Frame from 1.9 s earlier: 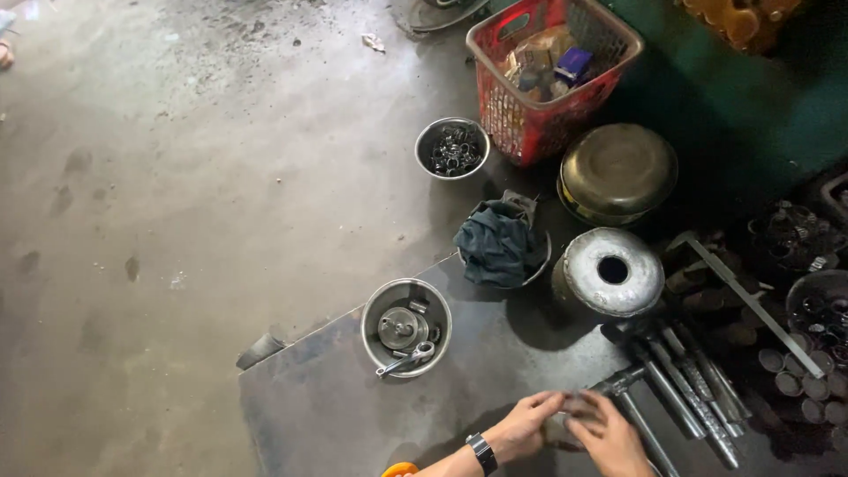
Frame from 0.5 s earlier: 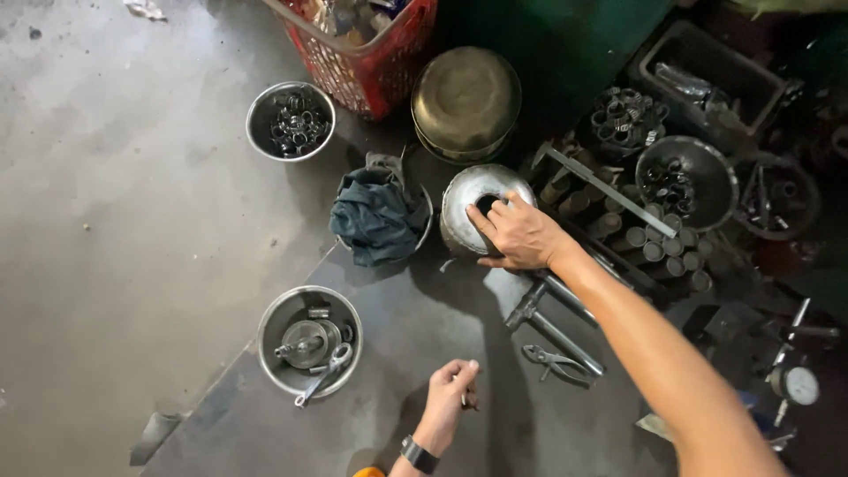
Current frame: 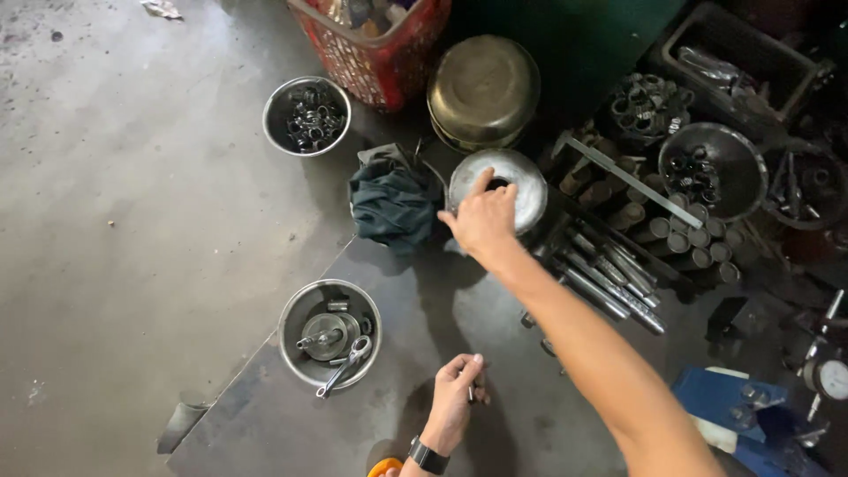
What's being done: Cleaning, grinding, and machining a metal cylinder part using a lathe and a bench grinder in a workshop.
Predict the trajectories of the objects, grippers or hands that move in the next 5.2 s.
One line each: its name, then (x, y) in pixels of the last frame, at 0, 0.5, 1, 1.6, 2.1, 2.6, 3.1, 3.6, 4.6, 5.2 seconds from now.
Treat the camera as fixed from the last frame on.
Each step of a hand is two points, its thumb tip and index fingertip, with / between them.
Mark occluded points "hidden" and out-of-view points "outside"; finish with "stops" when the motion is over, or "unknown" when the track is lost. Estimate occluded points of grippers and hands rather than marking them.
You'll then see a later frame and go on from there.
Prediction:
large steel cylinder with center hole: (497, 193) (488, 203) (501, 251) (496, 259) (497, 271) (492, 295) stops
crankshaft half with round web: (323, 337) (323, 337) (323, 337) (323, 337) (323, 337) (323, 337) (331, 349) (357, 376) (489, 304) (502, 318)
short shiny steel pin: (472, 394) (467, 396) (453, 387) (513, 357) (509, 393) stops
left hand: (478, 356)/(482, 367) (467, 362)/(475, 369) (453, 357)/(461, 360) (450, 314)/(447, 311) (451, 296)/(449, 272) (447, 352)/(443, 336) (321, 360)/(316, 340) (340, 395)/(340, 371) (443, 334)/(437, 316) (512, 349)/(498, 279)
right hand: (440, 220)/(487, 172) (447, 246)/(473, 185) (460, 301)/(491, 237) (508, 370)/(511, 362) (537, 337)/(545, 306) (487, 402)/(485, 382) (465, 431)/(461, 421) (452, 392)/(438, 366) (483, 334)/(486, 267) (603, 310)/(603, 297)

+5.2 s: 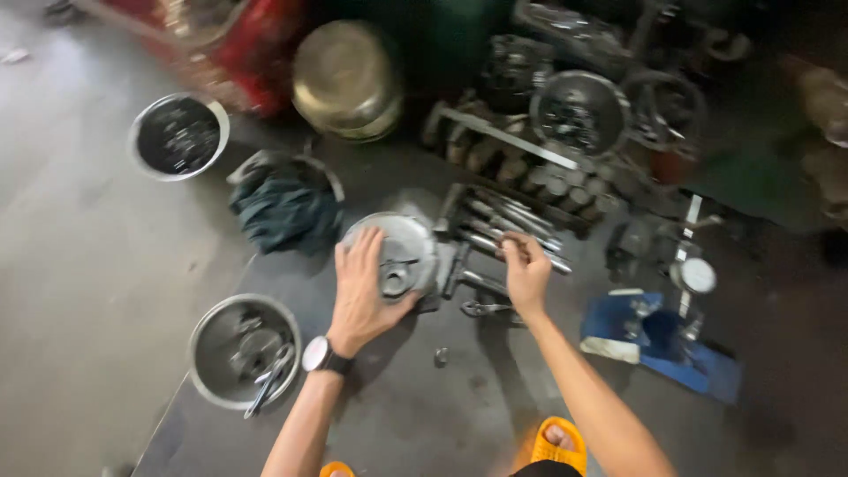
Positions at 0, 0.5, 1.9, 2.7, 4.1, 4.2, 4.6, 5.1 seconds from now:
crankshaft half with round web: (396, 269) (400, 265) (384, 254) stops
thin dark metal punch: hidden hidden (321, 276) (372, 240) stops
steel hammer: hidden hidden hidden (498, 216) (453, 313) stops
left hand: (415, 297)/(381, 232) (416, 286)/(386, 233) (327, 280)/(333, 266) (377, 252)/(373, 242) stops
right hand: (504, 246)/(503, 235) (597, 235)/(606, 227) (493, 229)/(504, 201) (499, 233)/(508, 217) (454, 305)/(449, 304) stops

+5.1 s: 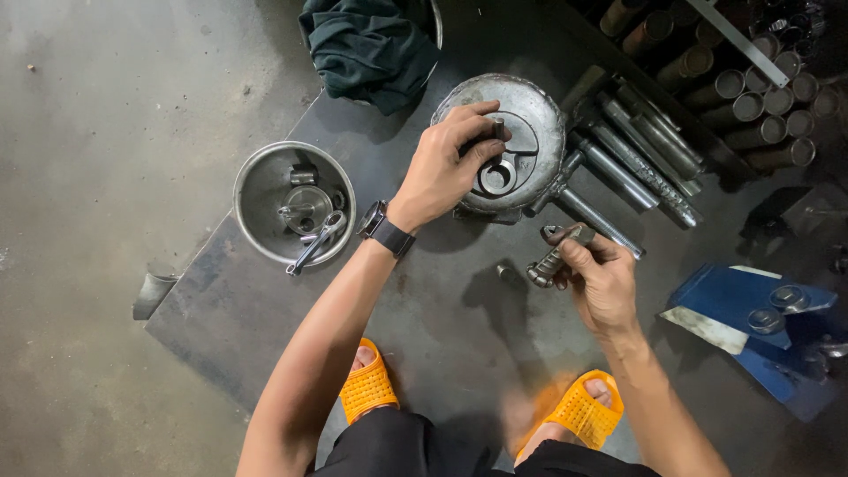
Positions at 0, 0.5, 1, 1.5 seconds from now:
steel hammer: (559, 254) (557, 255) (566, 237) (556, 130)
left hand: (498, 147)/(499, 136) (497, 148)/(498, 135) (500, 157)/(502, 143) (482, 168)/(512, 139)
right hand: (568, 244)/(558, 240) (565, 245)/(556, 243) (565, 226)/(560, 220) (508, 132)/(532, 107)

